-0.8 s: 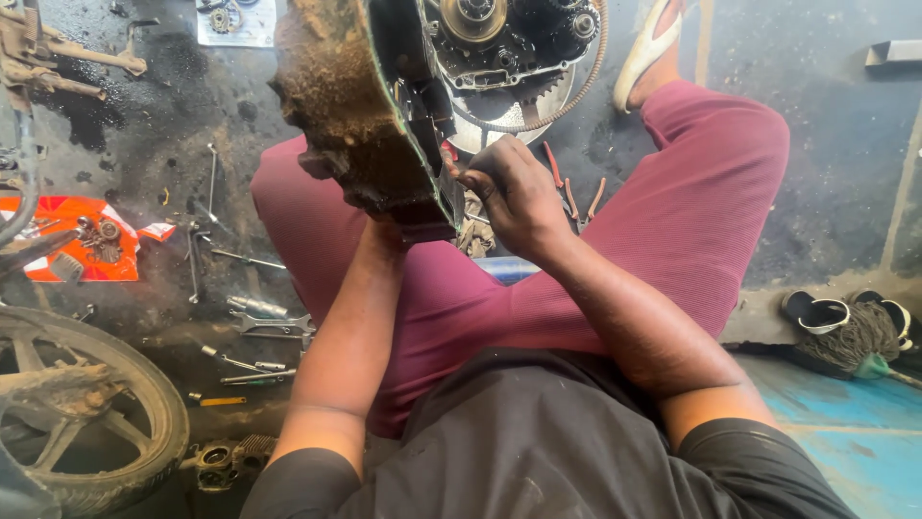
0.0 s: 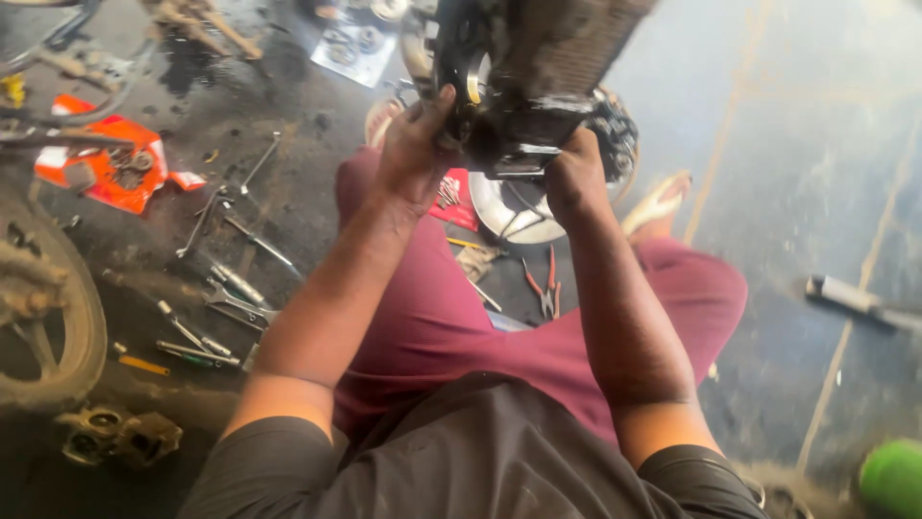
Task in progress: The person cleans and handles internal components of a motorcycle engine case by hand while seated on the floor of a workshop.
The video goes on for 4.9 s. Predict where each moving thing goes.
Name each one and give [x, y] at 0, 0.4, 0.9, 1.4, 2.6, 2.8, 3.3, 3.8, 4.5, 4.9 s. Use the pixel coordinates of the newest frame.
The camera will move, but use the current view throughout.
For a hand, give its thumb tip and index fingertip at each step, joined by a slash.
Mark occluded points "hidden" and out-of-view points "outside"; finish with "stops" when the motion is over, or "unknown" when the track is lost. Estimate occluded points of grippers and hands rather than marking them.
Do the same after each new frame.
grimy engine crankcase half: [530, 79] [380, 144] [264, 268] [287, 295] [312, 301] [315, 303] [314, 303] [337, 287] [316, 288] hidden
left hand: [446, 94]/[467, 96] [291, 188]/[312, 180] [203, 293]/[220, 296] [275, 305]/[256, 313] [323, 321]/[304, 329] [325, 323]/[302, 332] [327, 320]/[307, 329] [346, 308]/[330, 310] [282, 318]/[281, 326] [261, 293]/[264, 304]
right hand: [530, 135]/[518, 127] [378, 203]/[369, 193] [381, 256]/[377, 238] [555, 309]/[559, 300] [583, 335]/[585, 322] [587, 341]/[590, 329] [606, 349]/[607, 335] [609, 348]/[609, 336] [572, 304]/[581, 273] [503, 273]/[502, 249]

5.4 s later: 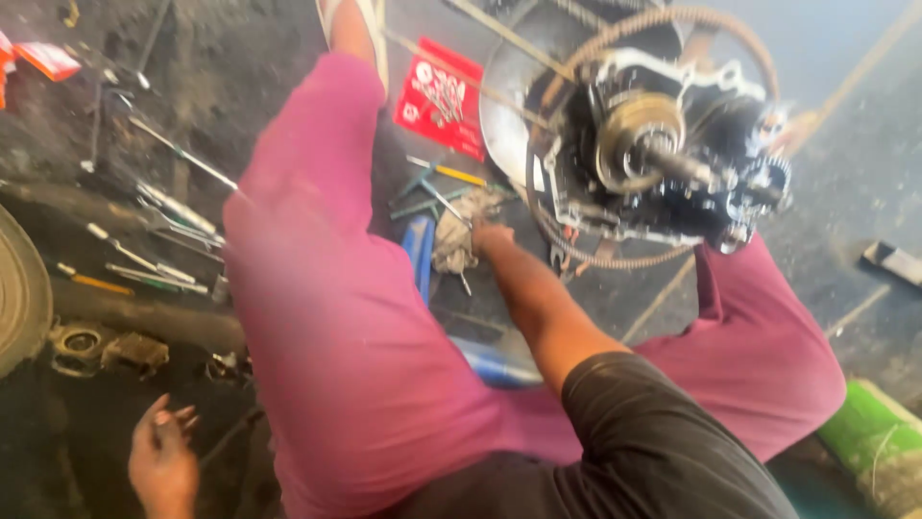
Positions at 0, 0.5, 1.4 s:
dirty beige rag: [460, 232] [469, 228] [673, 449]
left hand: [165, 403]/[166, 391] [25, 323]/[18, 267] [638, 432]/[646, 414]
right hand: [466, 242]/[468, 197] [493, 255]/[503, 239] [778, 485]/[746, 453]

